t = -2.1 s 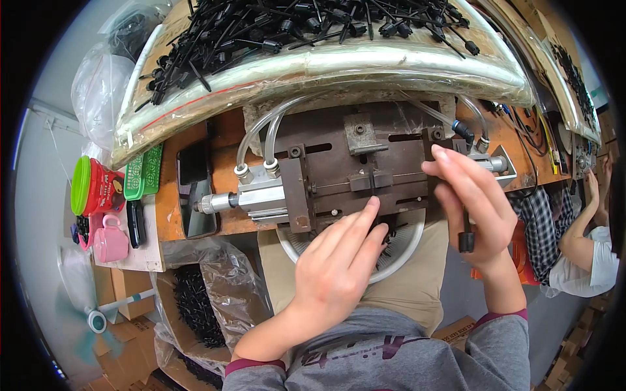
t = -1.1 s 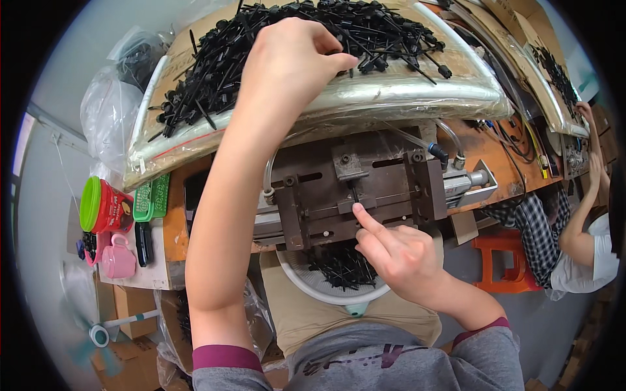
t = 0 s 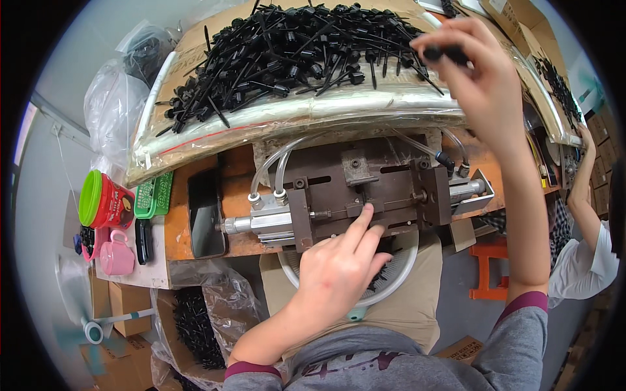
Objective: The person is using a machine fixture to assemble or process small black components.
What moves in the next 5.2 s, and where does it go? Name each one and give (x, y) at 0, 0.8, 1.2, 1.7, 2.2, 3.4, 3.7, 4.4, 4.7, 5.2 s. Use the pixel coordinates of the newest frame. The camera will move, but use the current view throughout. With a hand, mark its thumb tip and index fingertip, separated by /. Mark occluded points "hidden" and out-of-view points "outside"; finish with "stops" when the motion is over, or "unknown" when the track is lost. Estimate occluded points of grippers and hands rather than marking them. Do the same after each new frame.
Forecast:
black plastic stem with cap: (436, 54) (430, 200) (422, 225) (366, 201) (367, 214) hidden hidden hidden hidden hidden
black plastic stem with cap: hidden hidden (434, 240) (441, 197) (402, 239) hidden hidden hidden hidden hidden
bunch of black plastic stems: hidden hidden hidden hidden hidden (406, 248) (366, 266) (344, 264) (336, 268) (334, 208)
black plastic stem with cap: hidden hidden hidden hidden hidden hidden (396, 221) (366, 211) hidden hidden
black plastic stem with cap: hidden hidden hidden hidden hidden hidden hidden (368, 270) (382, 224) (368, 199)
left hand: (380, 256)/(377, 228) (374, 262)/(375, 244) (388, 268)/(393, 242) (372, 258)/(373, 242) (365, 132)/(360, 112) (375, 227)/(389, 209) (335, 237)/(358, 217) (334, 253)/(341, 216) (331, 251)/(341, 218) (357, 273)/(355, 239)
right hand: (435, 62)/(424, 48) (419, 209)/(420, 189) (408, 218)/(419, 225) (443, 202)/(422, 164) (403, 259)/(408, 238) (414, 261)/(401, 213) (396, 257)/(399, 238) (367, 302)/(362, 259) (382, 268)/(380, 249) (379, 254)/(377, 238)

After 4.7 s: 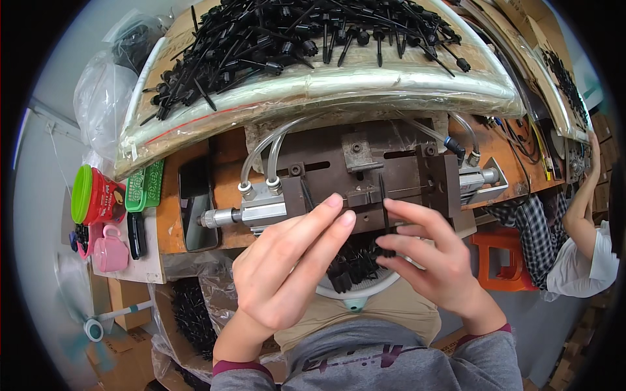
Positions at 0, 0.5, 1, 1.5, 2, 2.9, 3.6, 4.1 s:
bunch of black plastic stems: (335, 266) (333, 198) (368, 186) hidden hidden hidden hidden hidden
black plastic stem with cap: (385, 215) (370, 187) hidden hidden hidden hidden hidden hidden
black plastic stem with cap: hidden hidden hidden hidden hidden (386, 230) (368, 196) (368, 206)
bunch of black plastic stems: hidden hidden hidden (432, 18) (420, 212) (416, 265) (453, 222) (439, 220)
left hand: (330, 247)/(341, 210) (358, 269)/(357, 234) (376, 246)/(374, 230) (388, 240)/(383, 201) (364, 254)/(358, 220) (393, 274)/(399, 240) (366, 257)/(373, 238) (397, 280)/(406, 244)
right hand: (385, 262)/(384, 243) (382, 246)/(380, 230) (344, 42)/(327, 36) (441, 12)/(431, 6) (425, 198)/(410, 185) (406, 278)/(400, 269) (458, 216)/(464, 203) (427, 227)/(427, 213)

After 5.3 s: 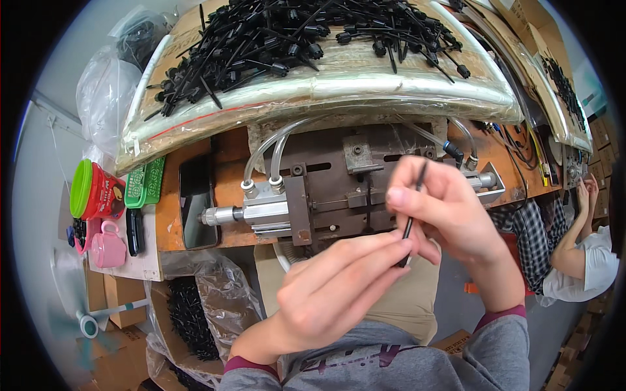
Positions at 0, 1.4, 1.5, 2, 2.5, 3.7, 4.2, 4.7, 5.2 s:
bunch of black plastic stems: hidden outside outside (450, 64) (465, 181) (438, 272) (448, 261) (416, 278) (457, 268)
black plastic stem with cap: hidden hidden hidden (406, 110) (367, 191) hidden hidden hidden hidden
black plastic stem with cap: hidden hidden hidden hidden hidden (422, 219) (367, 196) (370, 209) hidden
left hand: (392, 273)/(402, 240) (391, 266)/(384, 227) (388, 228)/(381, 188) (393, 152)/(389, 110) (372, 250)/(371, 234) (385, 255)/(388, 231) (372, 254)/(375, 236) (404, 300)/(412, 262) (378, 266)/(384, 241)
right hand: (388, 185)/(393, 203) (389, 15)/(400, 6) outside (439, 45)/(425, 42) (448, 175)/(445, 173) (423, 253)/(419, 220) (422, 223)/(421, 197) (410, 253)/(407, 228) (427, 225)/(425, 201)

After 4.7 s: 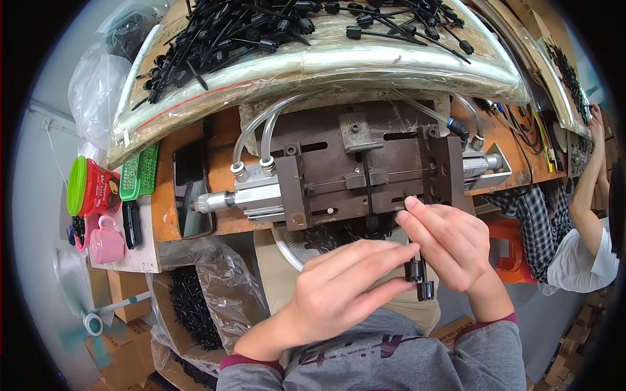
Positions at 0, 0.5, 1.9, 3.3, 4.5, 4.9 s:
bunch of black plastic stems: (419, 266) (462, 255) hidden hidden hidden hidden
black plastic stem with cap: hidden hidden hidden (394, 235) (445, 220) hidden
black plastic stem with cap: hidden hidden hidden (379, 217) (366, 163) hidden
left hand: (406, 288)/(414, 249) (378, 252)/(384, 225) (348, 151)/(337, 120) (381, 252)/(382, 220) (378, 224)/(371, 211) (373, 231)/(371, 217)
right hand: (412, 238)/(408, 212) (430, 208)/(427, 182) (384, 176)/(402, 156) (407, 224)/(397, 207) (419, 257)/(436, 246) (397, 256)/(413, 240)

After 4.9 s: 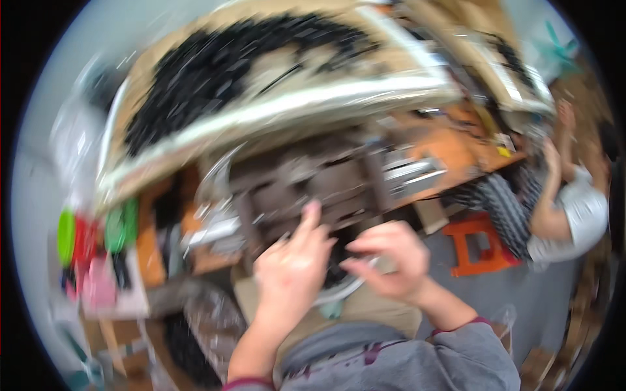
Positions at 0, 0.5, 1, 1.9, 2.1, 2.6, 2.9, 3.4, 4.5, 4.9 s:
black plastic stem with cap: hidden hidden hidden (263, 155) (289, 188) (304, 190) (300, 194) hidden hidden hidden
black plastic stem with cap: hidden hidden hidden (293, 67) (293, 67) (288, 68) (303, 141) (296, 196) hidden hidden
left hand: (322, 244)/(317, 233) (306, 264)/(305, 244) (233, 86)/(234, 58) (275, 198)/(271, 164) (292, 248)/(294, 217) (321, 245)/(317, 230) (330, 247)/(318, 213) (324, 254)/(318, 236) (318, 69)/(309, 59) (233, 88)/(239, 76)
right hand: (344, 261)/(350, 244) (311, 261)/(321, 247) (312, 269)/(313, 253) (330, 243)/(327, 235) (325, 227)/(323, 211) (309, 65)/(314, 58) (330, 137)/(323, 122) (320, 72)/(348, 64) (316, 245)/(315, 238) (300, 243)/(309, 218)

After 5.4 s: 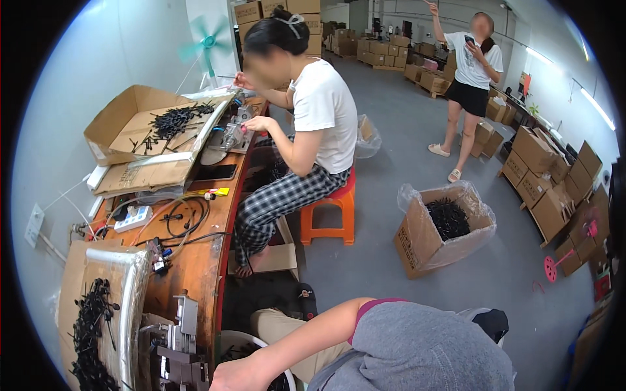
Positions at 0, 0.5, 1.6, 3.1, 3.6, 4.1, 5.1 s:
black plastic stem with cap: hidden hidden hidden hidden (106, 338) (184, 390) hidden
black plastic stem with cap: hidden hidden hidden hidden hidden (165, 364) outside
right hand: outside outside (111, 308)/(100, 293) (115, 311)/(110, 314) (107, 326)/(103, 323) (162, 371)/(164, 370) (107, 330)/(101, 327)

